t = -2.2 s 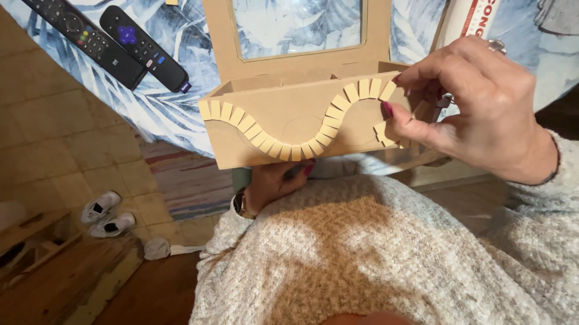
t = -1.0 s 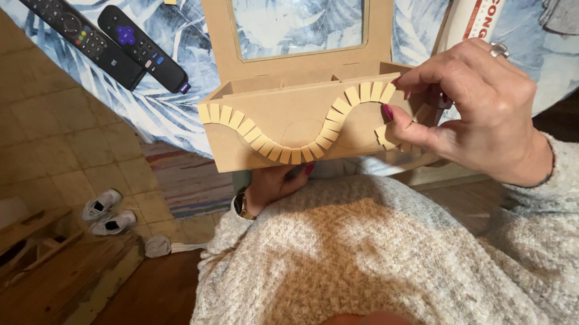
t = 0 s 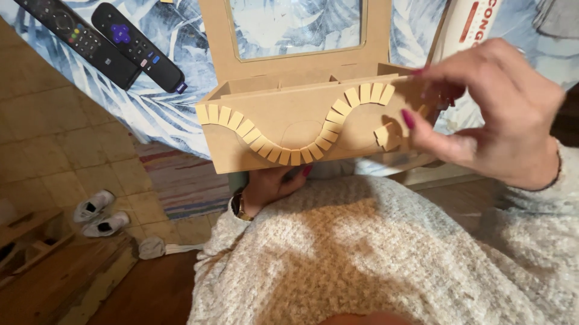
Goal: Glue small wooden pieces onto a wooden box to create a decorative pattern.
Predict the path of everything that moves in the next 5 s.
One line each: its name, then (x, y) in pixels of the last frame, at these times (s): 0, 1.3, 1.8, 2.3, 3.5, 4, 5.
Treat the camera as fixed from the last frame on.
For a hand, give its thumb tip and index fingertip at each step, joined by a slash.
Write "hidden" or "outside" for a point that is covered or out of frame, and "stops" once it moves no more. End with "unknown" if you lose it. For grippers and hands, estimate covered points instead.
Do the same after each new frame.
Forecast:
white glue bottle: (470, 25) (470, 25) (470, 25) (470, 25) outside (540, 42) (491, 111)
small rectangular wooden piece: (422, 112) (422, 112) (422, 101) (452, 123) (348, 193) (333, 162) (336, 163)
left hand: (304, 169)/(306, 151) (302, 171)/(305, 154) (314, 173)/(316, 170) (352, 208)/(361, 203) (346, 179)/(343, 169) (337, 148)/(325, 139) (339, 145)/(327, 142)
right hand: (416, 112)/(424, 80) (465, 111)/(461, 92) (430, 105)/(452, 80) (442, 114)/(469, 91) (437, 2)/outside outside (471, 134)/outside

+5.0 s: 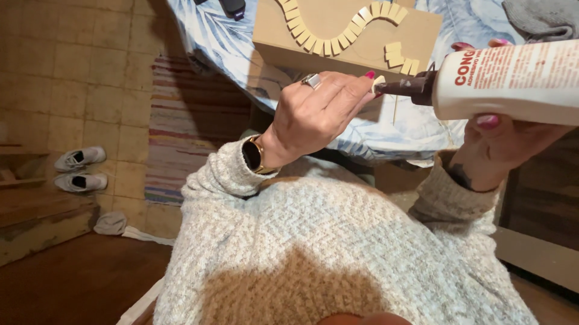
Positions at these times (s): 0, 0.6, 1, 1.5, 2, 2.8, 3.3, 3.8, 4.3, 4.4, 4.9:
white glue bottle: (502, 81) (512, 84) (464, 46) (454, 55) stops
small rectangular wooden piece: (378, 85) (382, 100) (395, 129) (405, 146) (412, 146) (403, 92) (399, 94) (403, 85) stops
left hand: (371, 93)/(367, 79) (376, 111)/(373, 97) (378, 125)/(382, 131) (386, 137)/(390, 146) (369, 162)/(374, 164) (313, 168)/(306, 150) (312, 167)/(306, 147) (310, 168)/(304, 148) stops
right hand: (475, 118)/outside (498, 100)/(567, 64) (466, 53)/(474, 54) (412, 152)/(416, 142) (428, 152)/(430, 148) (410, 104)/(415, 81) (409, 109)/(411, 85) (412, 109)/(413, 93) (408, 106)/(407, 90) stops

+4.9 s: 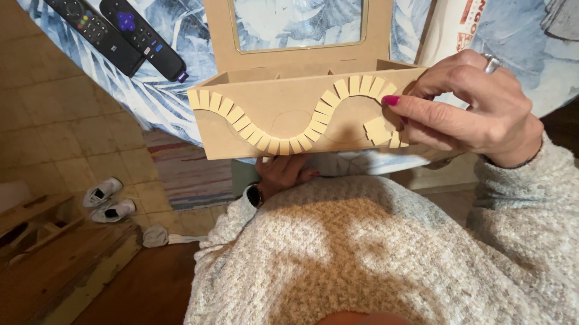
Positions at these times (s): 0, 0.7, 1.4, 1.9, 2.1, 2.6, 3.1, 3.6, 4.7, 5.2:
small rectangular wooden piece: (387, 91) (387, 90) (388, 91) (385, 92) (384, 95) (382, 95) (364, 103) stops
small rectangular wooden piece: hidden hidden hidden hidden hidden hidden (376, 121) (376, 121) (361, 187) (369, 192)
left hand: (316, 168)/(307, 147) (316, 168)/(307, 146) (316, 168)/(307, 146) (317, 168)/(306, 148) (317, 168)/(307, 147) (316, 168)/(306, 148) (318, 167)/(308, 147) (320, 163)/(319, 149) (355, 193)/(373, 183) (359, 189)/(370, 186)
right hand: (403, 106)/(395, 97) (401, 106)/(392, 97) (399, 110)/(392, 98) (410, 96)/(410, 83) (408, 97)/(413, 81) (405, 100)/(410, 82) (431, 110)/(424, 86) (381, 138)/(423, 102) (368, 185)/(371, 182) (431, 148)/(418, 138)

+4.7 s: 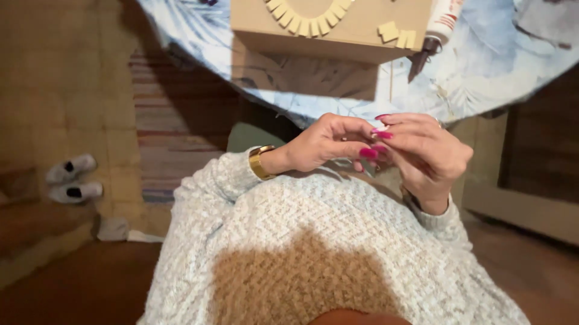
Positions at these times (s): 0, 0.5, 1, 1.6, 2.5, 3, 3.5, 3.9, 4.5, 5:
white glue bottle: (443, 18) (443, 18) (457, 41) (516, 128) (518, 126) (530, 77) (473, 37) stops
small rectangular wooden piece: (378, 133) (382, 143) (381, 121) (382, 112) (388, 110) (389, 116) (397, 118) (402, 129) (422, 99) (415, 75)
left hand: (365, 148)/(382, 144) (370, 143)/(379, 145) (373, 127)/(370, 115) (380, 117)/(375, 105) (384, 116)/(379, 104) (383, 123)/(378, 114) (375, 119)/(382, 124) (381, 128)/(386, 136) (357, 154)/(366, 158) (326, 149)/(331, 143)
right hand: (380, 140)/(386, 132) (438, 117)/(428, 107) (450, 29)/(470, 37) (516, 156)/outside (505, 152)/outside (526, 93)/(577, 74) (457, 86)/(466, 80) (416, 137)/(411, 130) (436, 109)/(438, 99) (429, 79)/(433, 65)

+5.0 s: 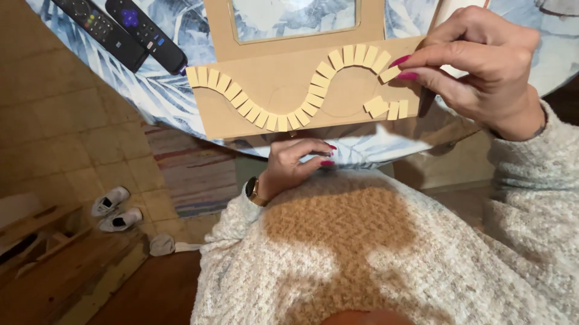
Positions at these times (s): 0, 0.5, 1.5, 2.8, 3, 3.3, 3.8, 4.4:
right hand: (410, 70)/(410, 55) (411, 73)/(409, 55) (404, 73)/(421, 57) (411, 88)/(408, 72) (407, 88)/(405, 71) (408, 90)/(405, 72) (408, 88)/(406, 72) (407, 89)/(412, 67)

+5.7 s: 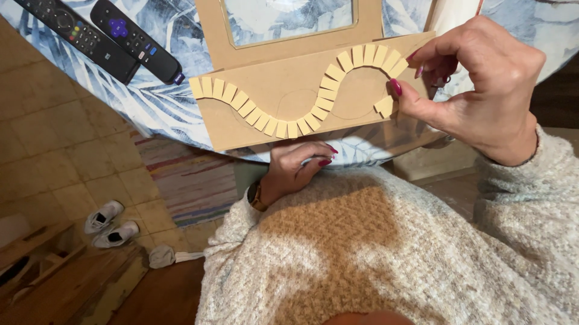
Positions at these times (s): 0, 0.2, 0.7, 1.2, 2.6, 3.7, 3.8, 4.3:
white glue bottle: (454, 15) (454, 15) (454, 15) (454, 15) (454, 15) outside (470, 4) (543, 94)
small rectangular wooden piece: (398, 69) (399, 68) (398, 69) (397, 70) (396, 41) (396, 41) (396, 41) hidden
small rectangular wooden piece: (383, 104) (383, 104) (383, 104) (383, 104) (380, 171) (380, 159) (377, 156) (377, 148)
left hand: (324, 155)/(328, 152) (325, 156)/(329, 152) (324, 157)/(328, 153) (324, 158)/(328, 154) (369, 191)/(386, 177) (377, 158)/(372, 149) (374, 153)/(368, 143) (375, 143)/(369, 135)
right hand: (400, 78)/(427, 57) (400, 76)/(428, 58) (412, 92)/(413, 73) (408, 92)/(410, 73) (408, 162)/(413, 159) (449, 13)/outside (462, 8)/outside (571, 117)/(569, 44)

